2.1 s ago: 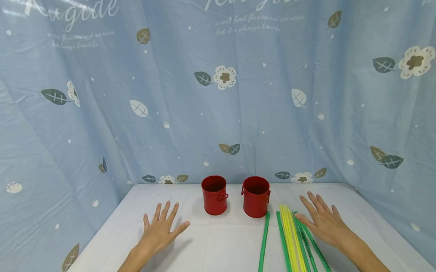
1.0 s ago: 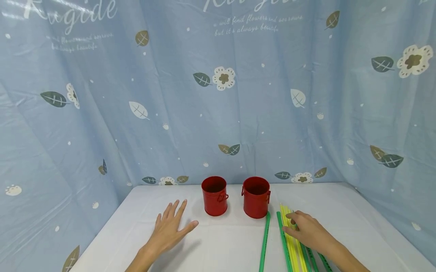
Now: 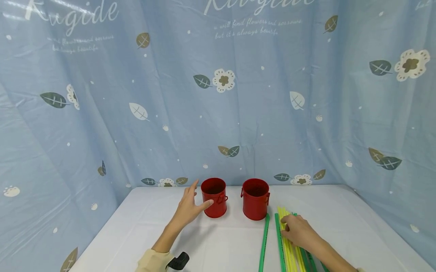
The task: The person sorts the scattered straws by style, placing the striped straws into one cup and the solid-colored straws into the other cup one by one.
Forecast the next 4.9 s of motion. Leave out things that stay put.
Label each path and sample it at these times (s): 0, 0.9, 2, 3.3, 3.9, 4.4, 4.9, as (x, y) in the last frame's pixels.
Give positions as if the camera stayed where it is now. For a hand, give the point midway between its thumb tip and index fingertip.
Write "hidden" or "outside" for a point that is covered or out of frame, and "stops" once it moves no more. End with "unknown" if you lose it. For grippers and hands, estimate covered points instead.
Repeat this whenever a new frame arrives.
yellow straw: hidden hidden hidden (287, 231) (288, 217) (281, 202) (271, 190)
right hand: (280, 232) (270, 240) (273, 233) (280, 221) (281, 205) (276, 192) (269, 181)

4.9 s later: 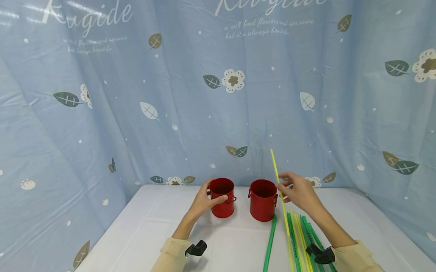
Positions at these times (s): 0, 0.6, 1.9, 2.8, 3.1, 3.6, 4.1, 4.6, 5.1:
yellow straw: (280, 192) (264, 180) (235, 153) (227, 165) (226, 172) (226, 175) stops
right hand: (277, 183) (261, 174) (233, 149) (225, 160) (224, 166) (223, 170) (223, 172) (226, 171) (236, 167)

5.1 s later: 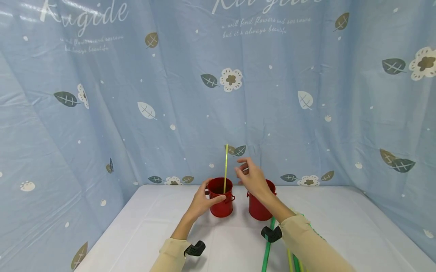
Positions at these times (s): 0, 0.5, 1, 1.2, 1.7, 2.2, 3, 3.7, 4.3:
right hand: (234, 167) (258, 176) (280, 198) (284, 206) (292, 222) (294, 231) (292, 233) (292, 237) (294, 230)

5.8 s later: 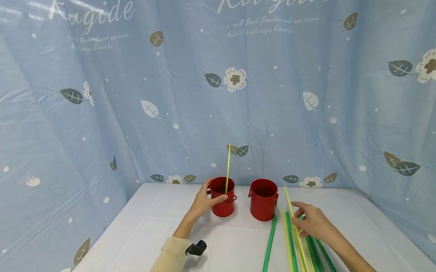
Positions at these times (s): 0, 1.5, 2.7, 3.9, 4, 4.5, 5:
yellow straw: (296, 228) (269, 202) (243, 171) (234, 152) (233, 152) (231, 157) (228, 169)
right hand: (293, 215) (265, 187) (241, 160) (233, 143) (232, 143) (231, 149) (227, 161)

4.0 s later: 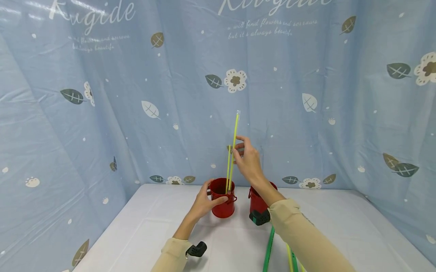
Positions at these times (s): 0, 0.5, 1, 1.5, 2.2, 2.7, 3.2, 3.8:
yellow straw: (234, 153) (232, 158) (228, 170) (227, 175) (227, 176) (226, 176) (221, 178) (221, 178)
right hand: (233, 144) (231, 150) (227, 162) (226, 168) (225, 170) (225, 170) (224, 170) (229, 170)

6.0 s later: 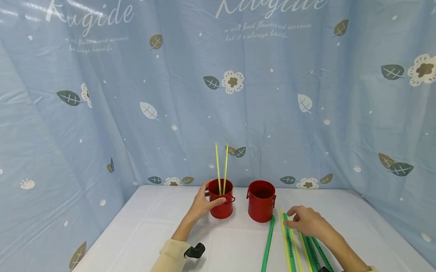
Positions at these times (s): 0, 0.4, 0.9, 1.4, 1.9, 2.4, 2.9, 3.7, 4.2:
right hand: (286, 223) (290, 231) (292, 237) (292, 241) (292, 242) (292, 234) (291, 228) stops

